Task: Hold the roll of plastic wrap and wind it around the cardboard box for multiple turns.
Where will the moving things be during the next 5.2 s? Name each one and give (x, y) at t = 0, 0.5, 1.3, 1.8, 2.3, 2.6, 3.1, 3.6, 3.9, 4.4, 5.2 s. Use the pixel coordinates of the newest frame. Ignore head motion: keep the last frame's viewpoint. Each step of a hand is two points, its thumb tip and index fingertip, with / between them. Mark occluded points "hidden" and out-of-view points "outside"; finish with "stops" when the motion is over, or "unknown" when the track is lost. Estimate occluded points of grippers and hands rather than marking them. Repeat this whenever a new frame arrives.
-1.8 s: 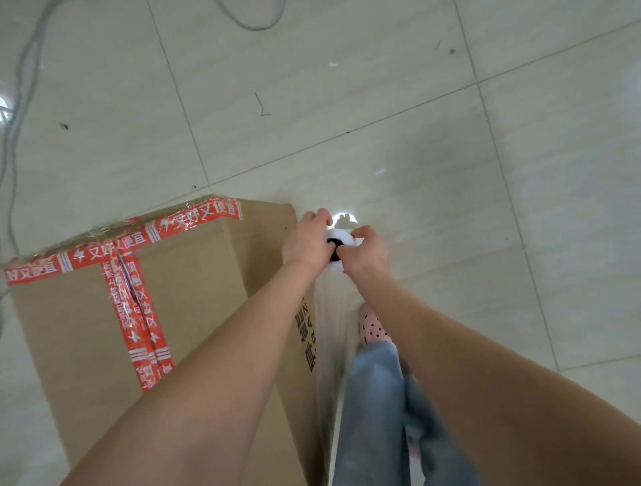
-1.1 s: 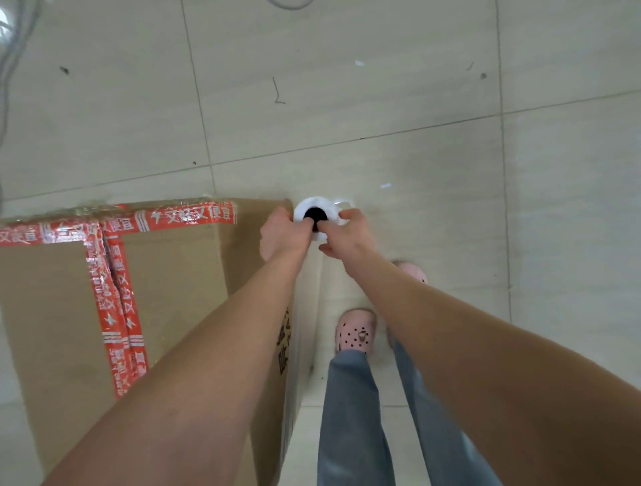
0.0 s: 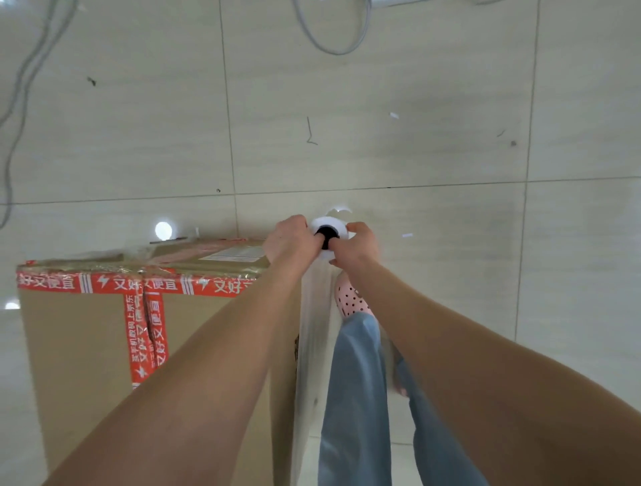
roll of clear plastic wrap: (327, 238) (314, 234) (287, 199) (247, 168) (226, 157) (200, 161) (190, 152) (148, 154) (144, 153) (112, 165) (69, 172)
left hand: (318, 235)/(304, 237) (302, 219)/(306, 211) (274, 181)/(275, 175) (239, 169)/(225, 173) (212, 159)/(206, 157) (195, 163)/(186, 173) (174, 152)/(168, 147) (143, 160)/(138, 172) (127, 154)/(124, 151) (109, 169)/(99, 171) (72, 180)/(74, 193)
right hand: (331, 243)/(344, 226) (320, 232)/(330, 221) (295, 194)/(292, 181) (253, 159)/(258, 147) (223, 143)/(232, 131) (206, 148)/(201, 138) (192, 139)/(187, 134) (147, 143)/(150, 133) (139, 142)/(137, 134) (106, 152)/(104, 147) (61, 162)/(60, 152)

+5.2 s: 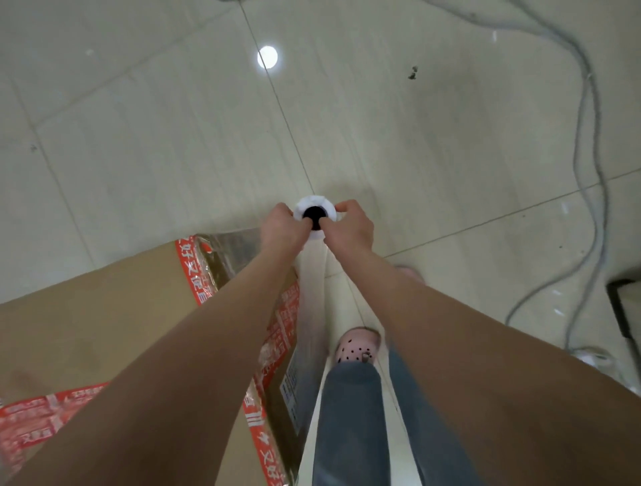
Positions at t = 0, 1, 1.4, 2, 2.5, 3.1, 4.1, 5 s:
roll of clear plastic wrap: (314, 217) (255, 203) (251, 198) (214, 194) (205, 166) (201, 161) (156, 147) (117, 161)
left hand: (307, 216)/(294, 220) (242, 201)/(241, 198) (233, 194)/(239, 195) (198, 184)/(202, 175) (194, 169)/(184, 174) (183, 155)/(181, 151) (143, 150)/(150, 154) (106, 170)/(111, 167)
right hand: (323, 216)/(333, 209) (256, 203)/(265, 192) (256, 193)/(267, 181) (219, 182)/(220, 169) (210, 156)/(209, 144) (204, 155)/(204, 142) (150, 134)/(164, 123) (105, 153)/(122, 139)

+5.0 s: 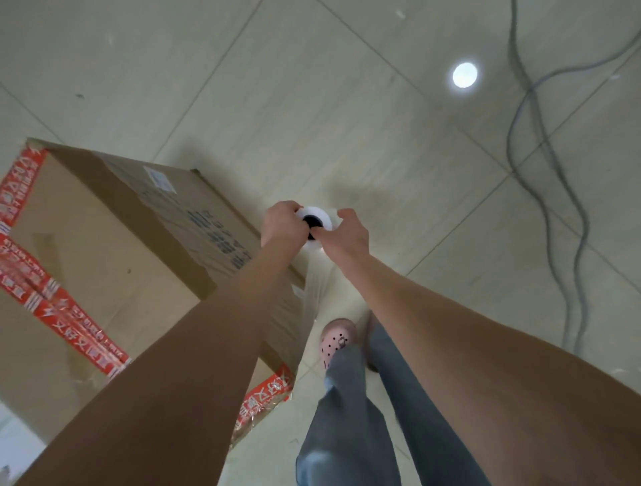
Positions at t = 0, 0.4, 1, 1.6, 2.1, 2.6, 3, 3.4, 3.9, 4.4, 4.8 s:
roll of clear plastic wrap: (311, 227) (292, 207) (258, 187) (265, 186) (252, 151) (239, 131) (190, 124) (194, 120) (147, 99) (136, 102) (101, 86)
left hand: (297, 223)/(302, 215) (282, 203)/(275, 199) (248, 187)/(249, 199) (248, 173)/(258, 173) (243, 153)/(244, 165) (221, 130)/(232, 131) (185, 129)/(189, 146) (175, 115)/(182, 103) (136, 104)/(133, 114) (116, 94)/(116, 89) (93, 90)/(98, 109)
right hand: (315, 227)/(334, 213) (300, 206)/(309, 191) (261, 184)/(280, 172) (267, 179)/(272, 167) (253, 148)/(271, 135) (242, 124)/(236, 120) (187, 120)/(196, 111) (189, 113)/(194, 109) (146, 89)/(155, 80) (137, 89)/(137, 84) (96, 78)/(112, 69)

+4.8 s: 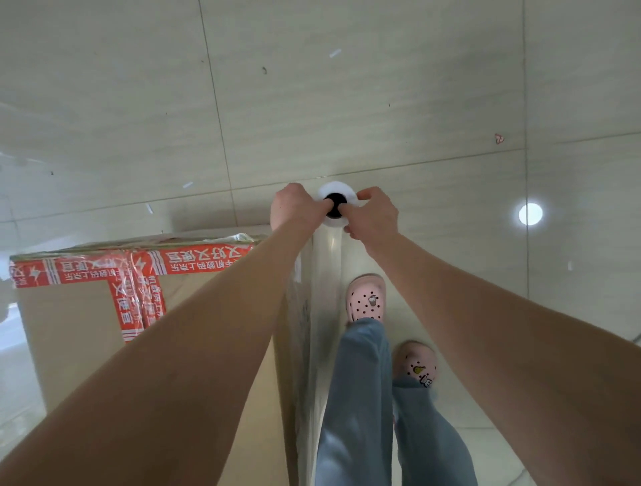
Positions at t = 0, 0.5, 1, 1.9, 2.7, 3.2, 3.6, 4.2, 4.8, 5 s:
roll of clear plastic wrap: (335, 204) (338, 206) (303, 173) (275, 168) (224, 143) (175, 136) (170, 132) (116, 136) (108, 147) (78, 153)
left hand: (327, 205)/(314, 212) (327, 192)/(333, 184) (286, 168)/(287, 164) (255, 155)/(257, 149) (207, 138)/(207, 123) (172, 140)/(168, 155) (158, 136)/(151, 123) (111, 144)/(117, 156) (92, 156)/(93, 155) (72, 166)/(75, 172)
right hand: (340, 205)/(356, 197) (349, 199)/(350, 188) (302, 167)/(323, 161) (276, 159)/(281, 153) (220, 136)/(225, 126) (170, 132)/(184, 120) (169, 124)/(163, 123) (107, 130)/(123, 120) (96, 142)/(101, 140) (71, 156)/(82, 137)

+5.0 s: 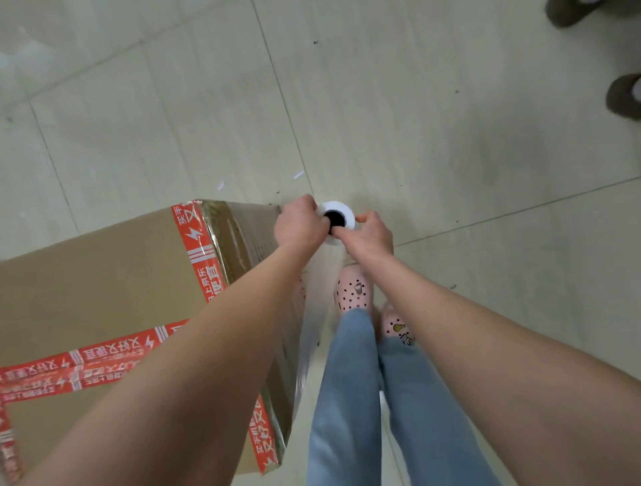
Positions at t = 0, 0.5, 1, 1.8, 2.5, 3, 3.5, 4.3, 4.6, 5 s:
roll of clear plastic wrap: (335, 221) (308, 203) (287, 165) (256, 149) (221, 137) (192, 124) (164, 131) (120, 151) (118, 152) (87, 144)
left hand: (319, 217)/(314, 214) (298, 194)/(300, 174) (274, 165)/(266, 168) (238, 139)/(243, 137) (207, 132)/(203, 118) (180, 128)/(174, 133) (153, 133)/(147, 124) (114, 157)/(107, 157) (94, 156)/(99, 155) (85, 156)/(85, 159)
right hand: (328, 225)/(352, 218) (319, 202)/(316, 188) (289, 169)/(304, 160) (262, 141)/(266, 132) (221, 132)/(220, 121) (194, 125)/(208, 112) (169, 125)/(162, 114) (121, 145)/(116, 134) (116, 144)/(119, 140) (76, 140)/(101, 127)

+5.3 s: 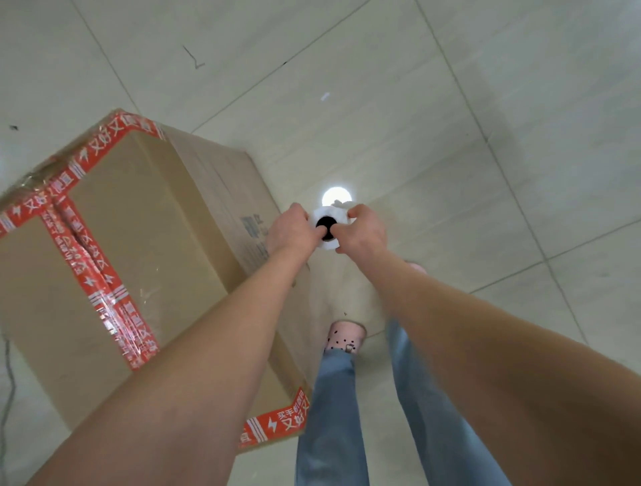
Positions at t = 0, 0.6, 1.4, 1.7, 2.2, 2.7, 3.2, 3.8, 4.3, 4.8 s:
roll of clear plastic wrap: (327, 227) (302, 202) (284, 180) (263, 153) (258, 150) (240, 116) (234, 114) (206, 83) (191, 59) (162, 55)
left hand: (320, 227)/(309, 226) (289, 199)/(283, 198) (266, 169)/(267, 164) (251, 156)/(245, 162) (243, 133)/(248, 122) (229, 119)/(221, 116) (216, 97)/(219, 90) (195, 79)/(186, 68) (174, 62)/(171, 54) (149, 54)/(145, 41)
right hand: (336, 227)/(344, 216) (305, 197)/(324, 182) (288, 174)/(304, 159) (266, 156)/(291, 142) (255, 142)/(271, 133) (247, 106)/(250, 92) (241, 105)/(236, 94) (210, 73)/(217, 64) (191, 43)/(197, 36) (158, 49)/(158, 44)

